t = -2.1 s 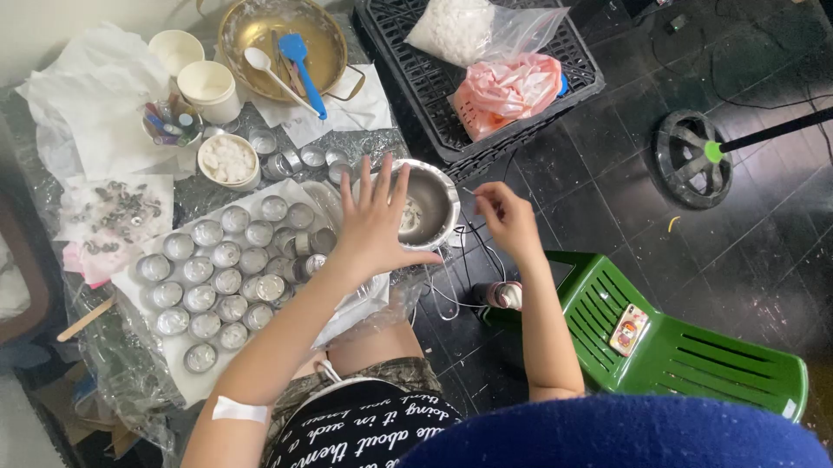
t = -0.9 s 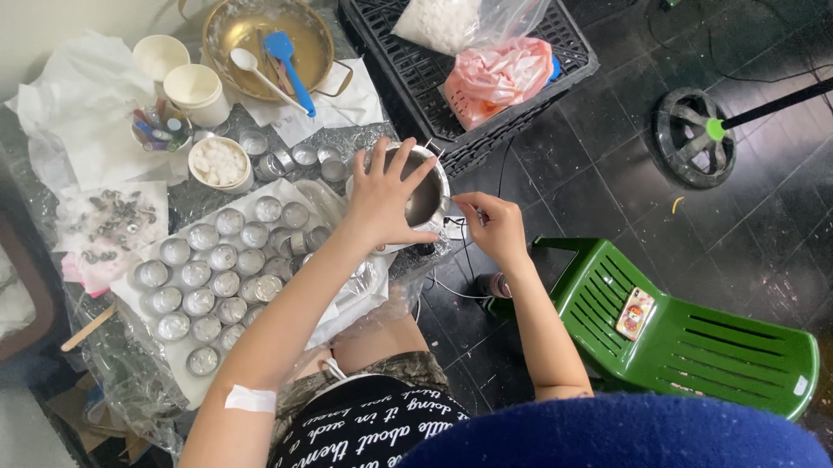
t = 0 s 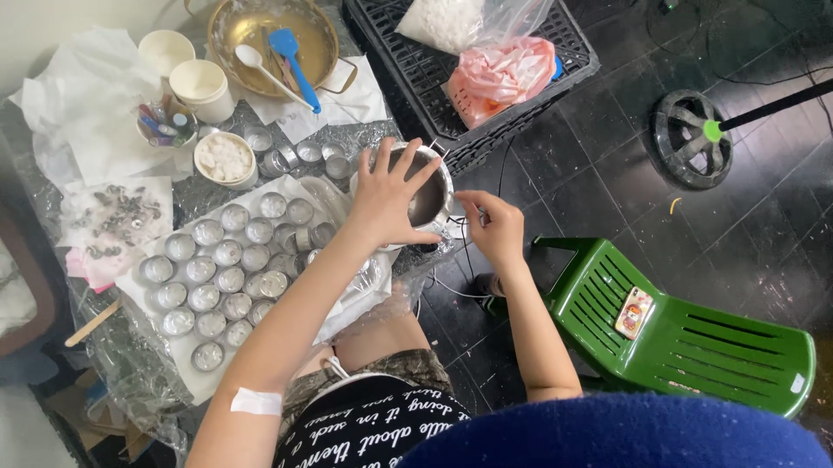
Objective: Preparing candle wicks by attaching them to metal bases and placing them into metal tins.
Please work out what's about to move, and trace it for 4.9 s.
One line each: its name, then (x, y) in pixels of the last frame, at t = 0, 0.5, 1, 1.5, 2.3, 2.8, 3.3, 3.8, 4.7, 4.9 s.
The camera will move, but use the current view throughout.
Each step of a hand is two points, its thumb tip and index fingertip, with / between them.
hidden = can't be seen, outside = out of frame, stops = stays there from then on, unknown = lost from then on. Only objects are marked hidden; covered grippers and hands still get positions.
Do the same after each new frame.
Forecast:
left hand: (435, 242)/(437, 159) (435, 240)/(436, 158) (435, 237)/(436, 156) (437, 234)/(437, 156) (432, 240)/(438, 159) (443, 246)/(432, 152) (395, 273)/(363, 172) (369, 262)/(347, 200) (330, 292)/(318, 269) (317, 290)/(308, 265)
right hand: (466, 201)/(460, 193) (464, 210)/(457, 202) (460, 212)/(456, 204) (457, 212)/(455, 203) (473, 199)/(474, 197) (435, 195)/(456, 200) (458, 191)/(455, 178) (454, 207)/(458, 195) (415, 240)/(419, 228) (366, 275)/(363, 265)

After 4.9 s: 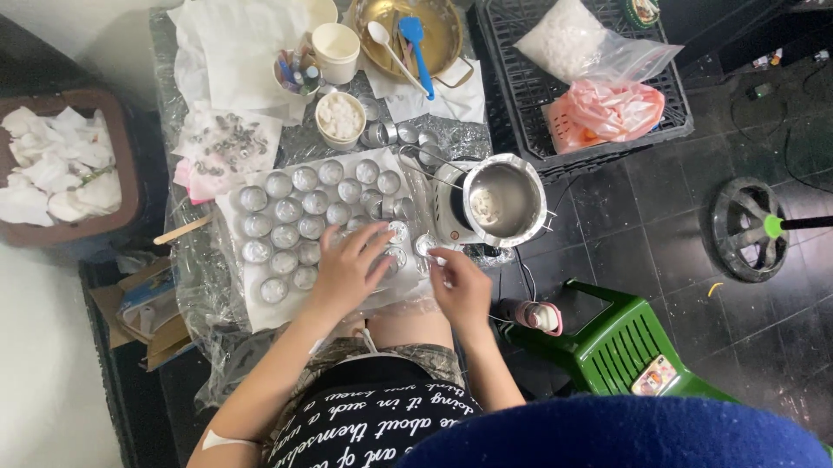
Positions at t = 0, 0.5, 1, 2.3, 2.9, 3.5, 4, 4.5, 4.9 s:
small round aluminum tealight tin: hidden hidden hidden (426, 217) (509, 210) (521, 207) (518, 211) stops
small thin metal blade: hidden hidden hidden (450, 225) (508, 229) (520, 227) (517, 229) hidden hidden
left hand: (391, 260)/(391, 234) (377, 249)/(369, 234) (383, 209)/(377, 190) (401, 215)/(438, 204) (498, 221)/(507, 220) (508, 224)/(515, 217) (513, 231)/(509, 220) stops
right hand: (438, 261)/(440, 251) (409, 220)/(416, 208) (409, 218)/(418, 207) (456, 239)/(456, 221) (513, 236)/(520, 230) (522, 233)/(530, 229) (521, 235)/(528, 231) (513, 234)/(519, 229) (511, 238)/(515, 231)

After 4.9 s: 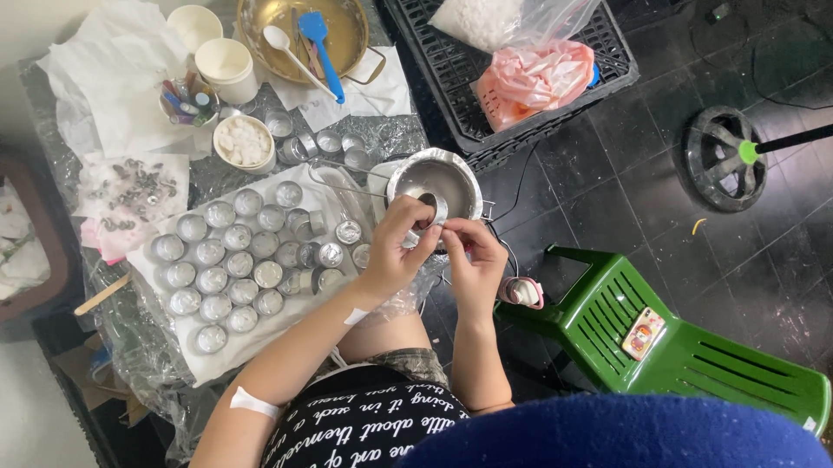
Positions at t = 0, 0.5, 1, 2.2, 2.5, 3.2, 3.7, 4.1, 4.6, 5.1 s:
left hand: (437, 227)/(432, 219) (439, 229)/(434, 221) (440, 231)/(436, 223) (441, 235)/(438, 225) (439, 235)/(438, 224) (436, 223)/(432, 213) (424, 210)/(437, 210) (420, 216)/(434, 214) stops
right hand: (445, 232)/(447, 224) (446, 235)/(449, 225) (445, 238)/(448, 230) (447, 237)/(447, 227) (449, 237)/(450, 227) (450, 228)/(455, 220) (457, 220)/(464, 209) (454, 226)/(456, 219) (443, 232)/(450, 230) (448, 233)/(453, 230)

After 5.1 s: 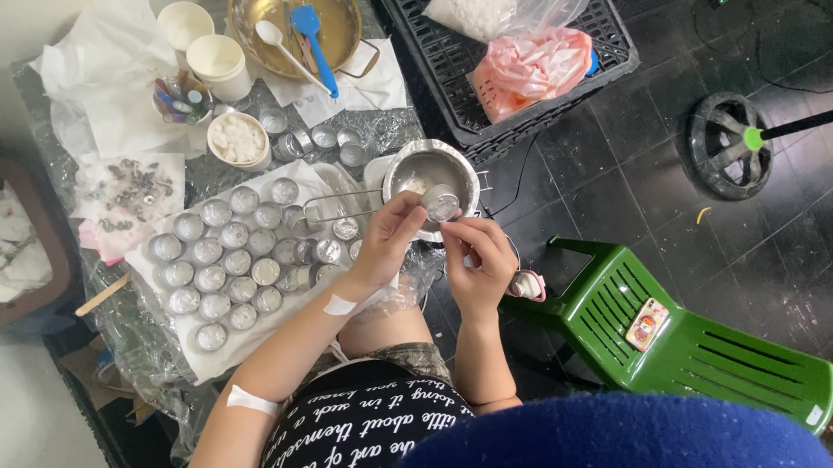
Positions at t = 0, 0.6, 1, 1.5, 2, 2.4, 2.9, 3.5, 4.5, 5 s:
small round aluminum tealight tin: (441, 204) (444, 204) (440, 205) (441, 206) (443, 209) (436, 206) (438, 202) (439, 204) (434, 198) (426, 190)
left hand: (422, 213)/(432, 211) (429, 220)/(439, 211) (424, 222)/(435, 208) (424, 222)/(438, 208) (428, 230)/(435, 211) (420, 223)/(429, 210) (429, 223)/(440, 206) (421, 219)/(431, 207) (411, 202)/(422, 195) (419, 211)/(426, 195)
right hand: (446, 228)/(451, 224) (441, 229)/(448, 227) (439, 232)/(443, 230) (441, 234)/(446, 229) (441, 235)/(445, 232) (435, 232)/(441, 228) (439, 232)/(444, 228) (442, 227)/(446, 221) (477, 207)/(470, 176) (460, 216)/(464, 196)

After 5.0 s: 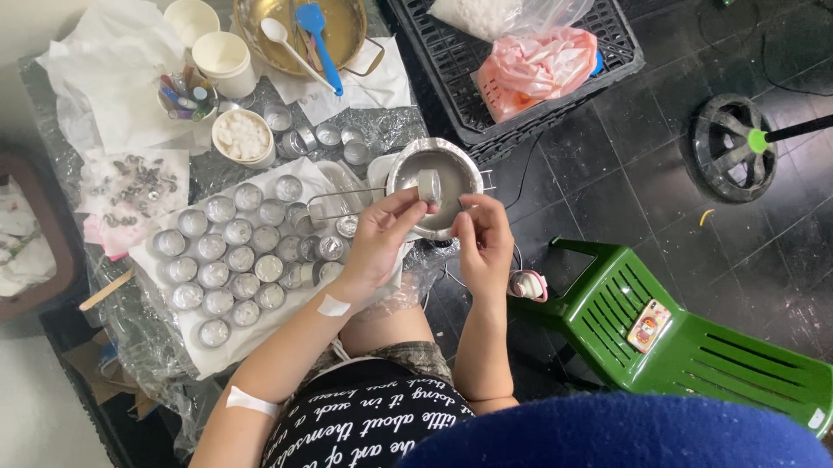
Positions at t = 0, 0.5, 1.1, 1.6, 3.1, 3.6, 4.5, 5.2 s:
small round aluminum tealight tin: (428, 189) (437, 198) (432, 200) (431, 204) (446, 211) (441, 221) hidden hidden
left hand: (421, 209)/(429, 193) (421, 213)/(430, 200) (419, 214)/(432, 201) (414, 212)/(425, 211) (429, 223)/(431, 219) (426, 240)/(426, 235) (294, 227)/(302, 200) (313, 236)/(305, 222)
right hand: (462, 214)/(466, 195) (453, 219)/(455, 211) (455, 217)/(455, 209) (455, 221)/(461, 217) (471, 204)/(471, 195) (444, 238)/(454, 205) (343, 267)/(342, 248) (332, 257)/(330, 241)

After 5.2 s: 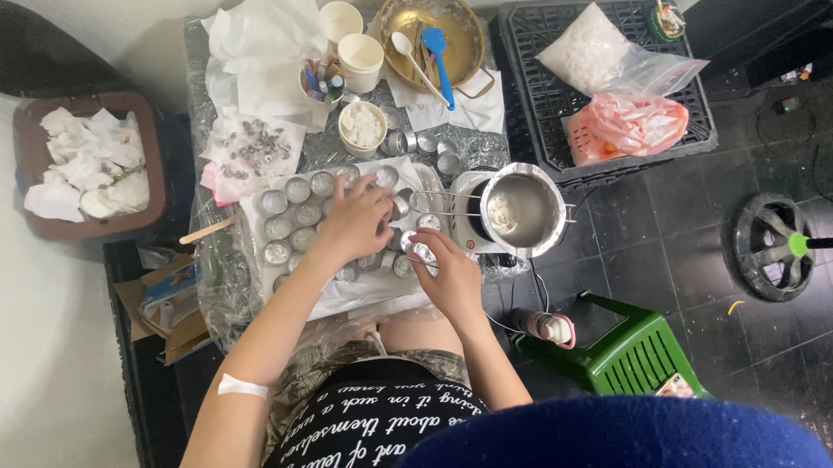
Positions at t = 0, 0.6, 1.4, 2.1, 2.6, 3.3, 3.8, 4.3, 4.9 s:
small round aluminum tealight tin: hidden (389, 209) (475, 231) (514, 227) (512, 231) (513, 224) (508, 226) (510, 232) (517, 228)
left hand: (387, 233)/(383, 218) (375, 210)/(385, 200) (463, 245)/(475, 229) (506, 246)/(510, 238) (505, 248)/(504, 238) (504, 243)/(503, 230) (497, 233)/(497, 229) (500, 235)/(512, 236) (512, 235)/(515, 241)
right hand: (410, 256)/(412, 241) (433, 258)/(436, 246) (502, 245)/(498, 231) (514, 241)/(514, 239) (529, 235)/(528, 234) (520, 243)/(518, 222) (519, 245)/(525, 240) stops

